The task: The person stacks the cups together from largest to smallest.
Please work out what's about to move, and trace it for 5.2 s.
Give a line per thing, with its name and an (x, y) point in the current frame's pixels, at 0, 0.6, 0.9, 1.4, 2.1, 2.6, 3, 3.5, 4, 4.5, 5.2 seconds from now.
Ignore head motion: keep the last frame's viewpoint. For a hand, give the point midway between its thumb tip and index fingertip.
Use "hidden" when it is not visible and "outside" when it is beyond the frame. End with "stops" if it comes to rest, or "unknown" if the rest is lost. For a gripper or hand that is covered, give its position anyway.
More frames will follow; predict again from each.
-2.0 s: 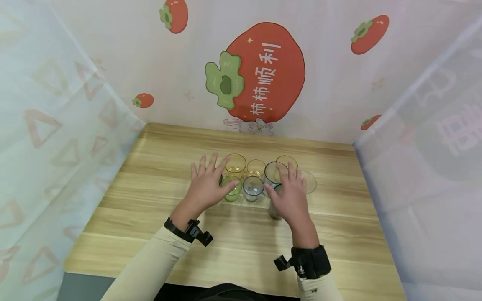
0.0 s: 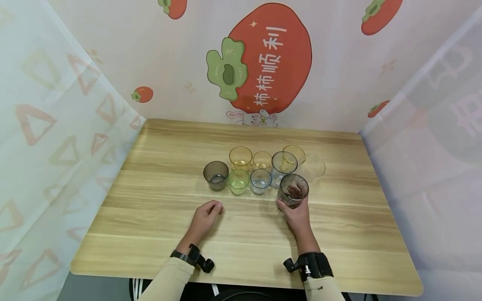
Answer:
short smoky gray cup: (216, 176) (216, 176) (216, 176) (216, 176) (218, 176) (218, 176) (218, 179) (218, 183) (225, 178) (239, 168) (282, 164)
left hand: (218, 207) (209, 194) (195, 181) (207, 162) (226, 175) (221, 176) (220, 179) (219, 185) (225, 181) (241, 170) (281, 164)

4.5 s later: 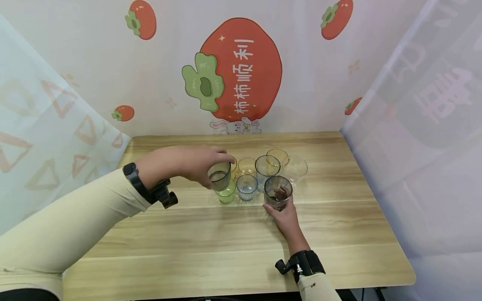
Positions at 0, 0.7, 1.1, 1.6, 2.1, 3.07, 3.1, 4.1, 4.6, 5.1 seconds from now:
short smoky gray cup: (217, 174) (256, 166) (263, 174) (236, 174) (213, 172) (218, 182) stops
tall blue-gray transparent cup: (267, 170) (267, 170) (267, 170) (267, 170) (267, 170) (267, 170) (267, 170) (271, 167) (268, 161) (265, 158)
left hand: (220, 176) (257, 166) (263, 173) (235, 176) (209, 172) (238, 169) (242, 168) (276, 170) (274, 164) (273, 156)

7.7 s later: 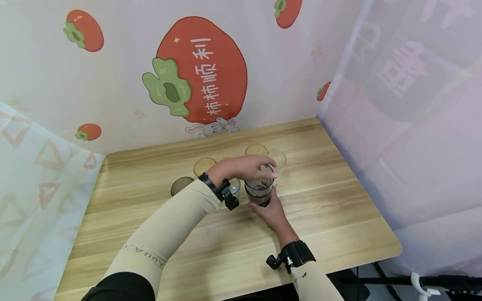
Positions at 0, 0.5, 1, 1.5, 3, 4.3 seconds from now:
tall clear cup: (276, 161) (276, 161) (276, 161) (275, 163) (258, 145) (265, 164)
left hand: (274, 173) (266, 148) (274, 160) (275, 160) (258, 141) (267, 159)

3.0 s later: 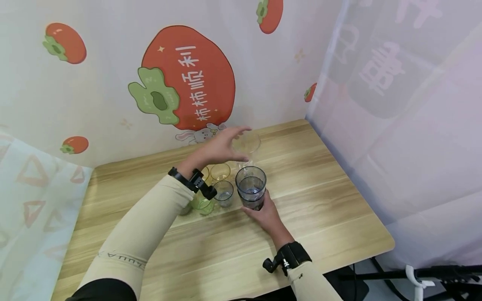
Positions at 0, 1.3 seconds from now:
tall clear cup: (246, 149) (252, 166)
left hand: (247, 144) (255, 162)

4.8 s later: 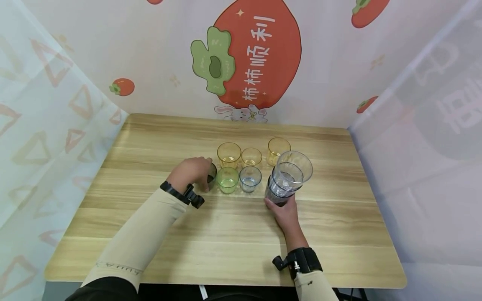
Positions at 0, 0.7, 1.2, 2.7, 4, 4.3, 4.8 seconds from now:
short smoky gray cup: (206, 174) (207, 191) (213, 212) (291, 166) (301, 164) stops
left hand: (204, 176) (207, 193) (212, 215) (302, 175) (309, 165) (301, 166) (244, 145)

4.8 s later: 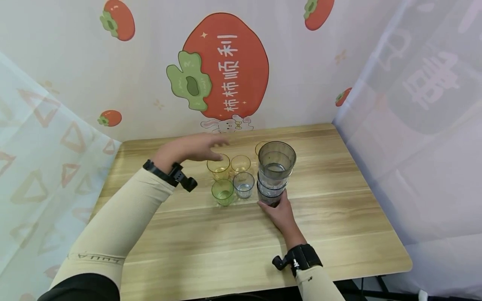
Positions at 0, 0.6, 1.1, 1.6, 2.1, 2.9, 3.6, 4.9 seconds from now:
wide amber transparent cup: (219, 166) (219, 166) (219, 166) (219, 166) (221, 165) (215, 166) (203, 175) (203, 200)
left hand: (223, 152) (190, 136) (202, 149) (201, 163) (228, 151) (220, 157) (208, 165) (212, 192)
right hand: (264, 194) (264, 194) (264, 195) (265, 192) (266, 192) (265, 192) (265, 192) (273, 188)

